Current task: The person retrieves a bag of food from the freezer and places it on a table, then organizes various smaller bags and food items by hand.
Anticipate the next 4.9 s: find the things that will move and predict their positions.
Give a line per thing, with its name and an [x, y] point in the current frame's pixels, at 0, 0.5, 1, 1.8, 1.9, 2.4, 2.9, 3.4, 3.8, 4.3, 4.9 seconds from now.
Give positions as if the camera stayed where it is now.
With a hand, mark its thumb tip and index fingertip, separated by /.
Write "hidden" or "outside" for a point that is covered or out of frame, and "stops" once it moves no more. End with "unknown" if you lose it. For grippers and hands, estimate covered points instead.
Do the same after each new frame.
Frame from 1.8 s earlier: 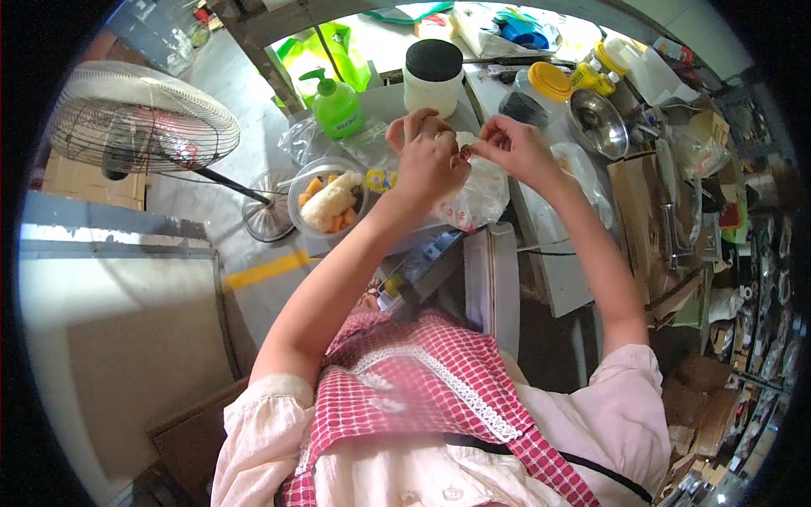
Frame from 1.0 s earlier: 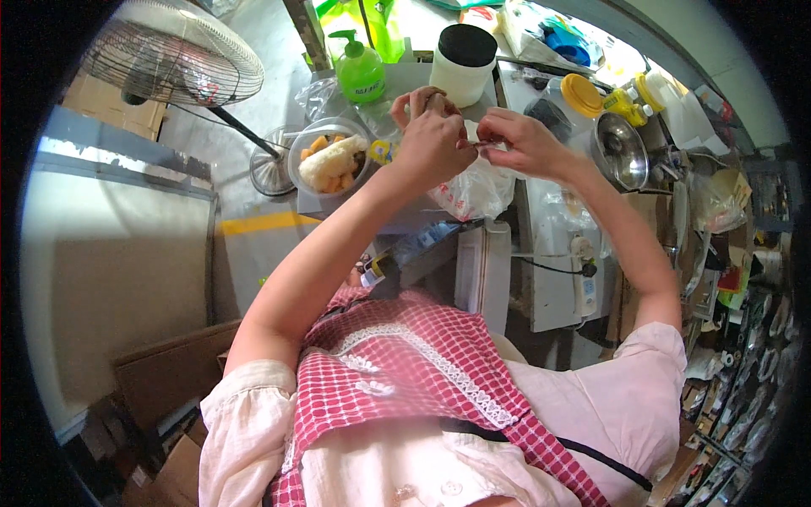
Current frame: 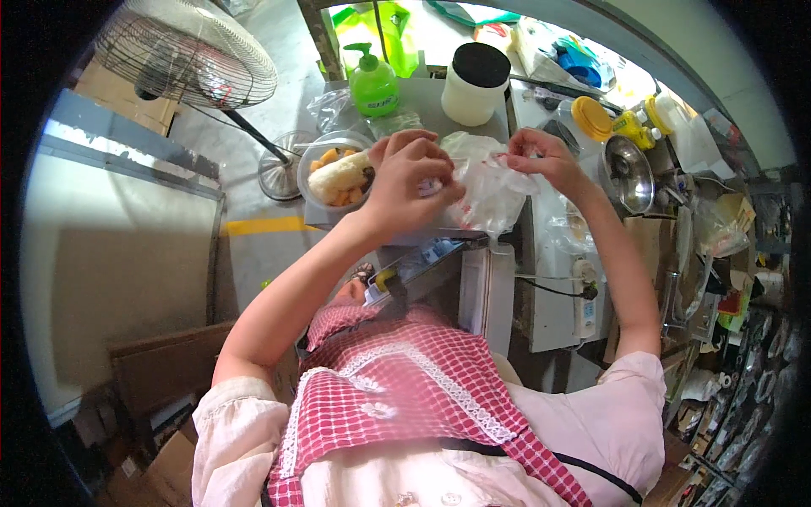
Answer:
white plastic shopping bag with red print: [484, 190] [483, 197] [479, 199] [483, 202] [481, 206] [542, 177] [479, 182] [487, 171] [487, 173] [474, 173] [464, 179]
left hand: [453, 181]/[444, 176] [487, 162]/[474, 156] [474, 164]/[475, 160] [482, 175]/[465, 167] [493, 177]/[470, 170] [524, 183]/[512, 175] [470, 95]/[472, 86] [495, 124]/[482, 102] [488, 86]/[480, 86] [443, 75]/[425, 75] [462, 114]/[446, 93]
right hand: [508, 164]/[514, 159] [509, 158]/[501, 144] [504, 163]/[503, 156] [505, 163]/[504, 160] [509, 163]/[508, 159] [521, 134]/[507, 134] [491, 147]/[507, 134] [543, 127]/[558, 95] [587, 147]/[613, 115] [511, 222]/[514, 193] [490, 203]/[484, 188]

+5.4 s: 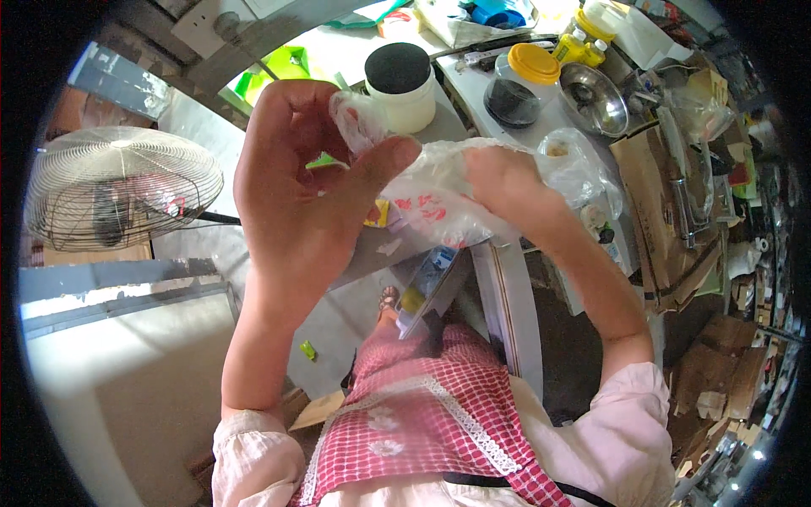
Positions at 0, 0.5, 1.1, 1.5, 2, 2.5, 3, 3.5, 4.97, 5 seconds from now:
white plastic shopping bag with red print: [441, 196] [456, 194] [441, 187] [448, 191] [470, 196] [359, 284] [359, 284] [359, 284] [441, 179] [440, 179]
small zip bag of pale liquid: hidden hidden [520, 180] [573, 188] [592, 159] [410, 213] [268, 284] [315, 313] hidden hidden
left hand: [397, 145]/[351, 100] [396, 149]/[352, 100] [363, 187]/[315, 120] [336, 195]/[284, 147] [390, 165]/[370, 108] [348, 188]/[321, 117] [225, 235]/[238, 210] [289, 247]/[290, 226] [445, 247]/[444, 236] [442, 242]/[441, 232]
right hand: [469, 183]/[471, 170] [515, 180]/[514, 175] [570, 199]/[568, 192] [626, 204]/[641, 206] [668, 155]/[694, 160] [571, 123]/[650, 116] [310, 235]/[304, 215] [305, 310]/[337, 297] [482, 172]/[478, 169] [479, 172]/[478, 168]

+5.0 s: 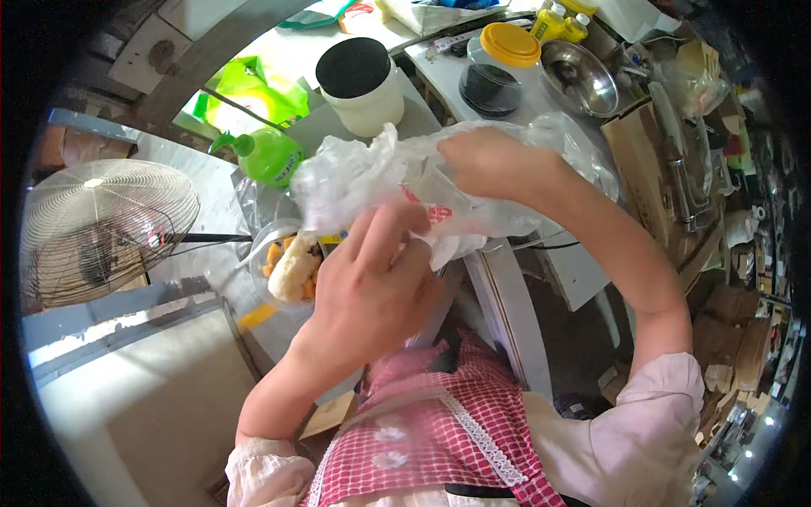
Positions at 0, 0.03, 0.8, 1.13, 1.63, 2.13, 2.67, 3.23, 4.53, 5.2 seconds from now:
white plastic shopping bag with red print: [412, 190] [411, 189] [397, 202] [407, 205] [430, 197] [375, 221] [436, 214] [434, 203] [419, 194] [430, 182]
left hand: [420, 271]/[418, 261] [417, 266]/[413, 256] [381, 268]/[381, 261] [380, 262]/[379, 256] [430, 285]/[419, 280] [421, 305]/[409, 302] [417, 283]/[410, 279] [431, 288]/[435, 280] [390, 262]/[389, 256] [406, 262]/[400, 258]
right hand: [461, 173]/[457, 168] [457, 172]/[456, 167] [435, 173]/[434, 169] [432, 168]/[435, 162] [241, 174]/[250, 169] [243, 235]/[234, 222] [424, 169]/[420, 167] [390, 138]/[380, 131] [386, 165]/[372, 155] [417, 144]/[413, 146]

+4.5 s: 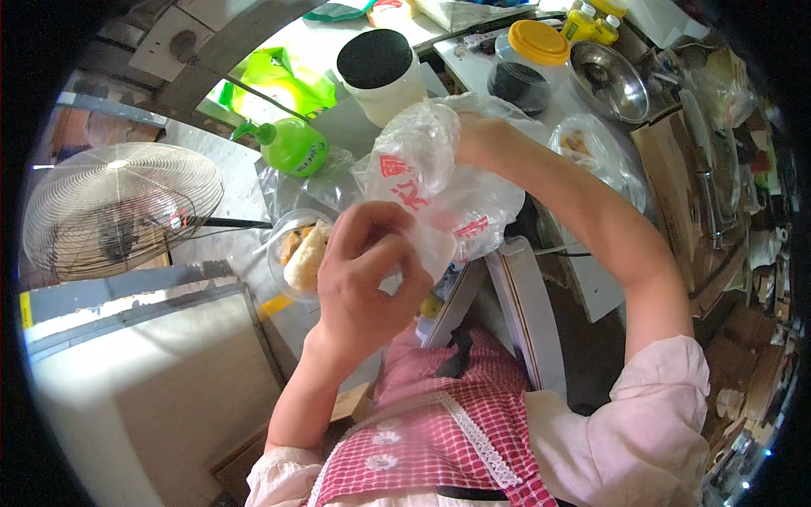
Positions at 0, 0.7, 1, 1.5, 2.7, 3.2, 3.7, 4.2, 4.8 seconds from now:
white plastic shopping bag with red print: [444, 190] [458, 176] [458, 175] [455, 159] [462, 167] [455, 175] [434, 196] [434, 185] [447, 212]
small translucent zip bag of pale liquid: hidden hidden hidden hidden hidden hidden [506, 161] [512, 190] [504, 221]
left hand: [406, 258]/[405, 252] [422, 260]/[416, 254] [421, 251]/[415, 246] [446, 266]/[429, 267] [426, 282]/[426, 276] [437, 260]/[435, 246] [395, 316]/[388, 306] [405, 362]/[383, 361] [511, 118]/[480, 118]
right hand: [413, 159]/[400, 148] [444, 140]/[440, 141] [445, 126]/[448, 137] [260, 124]/[292, 127] [519, 209]/[528, 194] [492, 138]/[495, 136] [553, 154]/[544, 143] [565, 182]/[556, 169] [557, 227]/[550, 213]

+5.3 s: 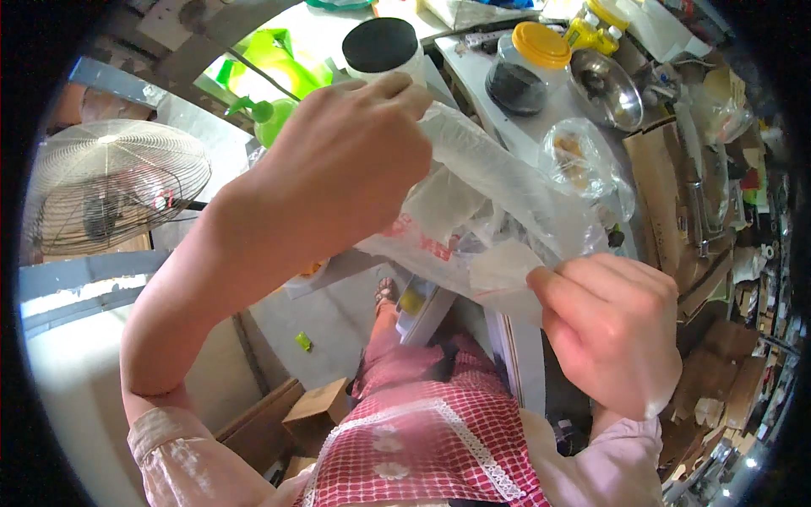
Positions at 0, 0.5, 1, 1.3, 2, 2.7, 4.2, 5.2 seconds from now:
white plastic shopping bag with red print: [475, 209] [456, 201] [317, 320] stops
small translucent zip bag of pale liquid: [504, 270] [492, 242] [345, 153] [185, 231] [219, 346] [209, 315] [341, 210] [352, 211]
left hand: [394, 153]/[387, 154] [395, 138]/[390, 129] [273, 95]/[291, 65] [131, 169]/[142, 153] [169, 301]/[203, 303] [176, 275]/[198, 295] [301, 193]/[302, 182] [316, 196]/[320, 182]
right hand: [566, 310]/[551, 288] [550, 243]/[544, 233] [396, 36]/[382, 50] [152, 202]/[186, 176] [183, 325]/[200, 305] [298, 200]/[291, 230] [363, 234]/[375, 190] [369, 246]/[375, 193]

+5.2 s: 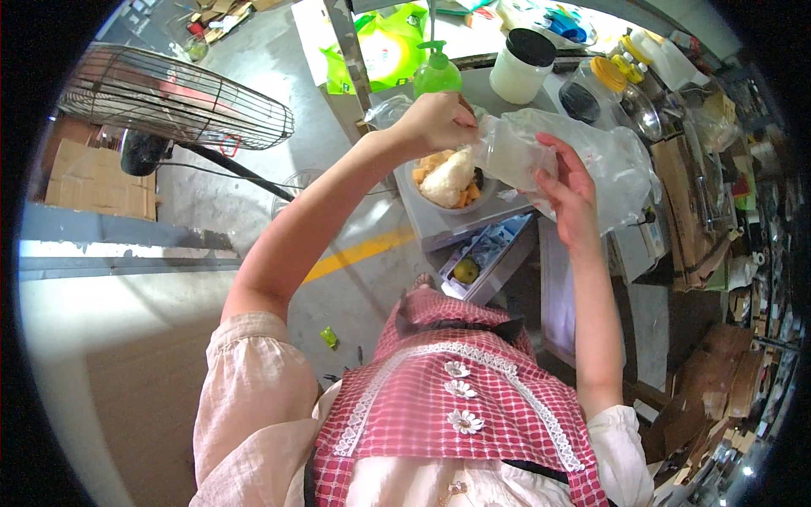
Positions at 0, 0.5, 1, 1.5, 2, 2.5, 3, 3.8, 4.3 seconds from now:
white plastic shopping bag with red print: [606, 171] [606, 171] [606, 171] [545, 181] [551, 161] [542, 158] [557, 160] stops
small translucent zip bag of pale liquid: [513, 152] [506, 144] [494, 147] [490, 147] [488, 137] [486, 137] [491, 133] [488, 127] [491, 125]
left hand: [472, 139]/[471, 130] [471, 139]/[469, 132] [450, 150]/[444, 141] [567, 220]/[565, 210] [575, 182]/[572, 173] [553, 188]/[556, 192] [465, 144]/[452, 133] [446, 146]/[442, 136] [478, 110]/[473, 99]
right hand: [540, 174]/[541, 138] [540, 152]/[528, 120] [526, 145]/[503, 119] [521, 138]/[498, 112] [523, 124]/[492, 98] [518, 123]/[487, 97] [514, 126]/[483, 95] [510, 123]/[484, 93] [499, 130]/[481, 86]

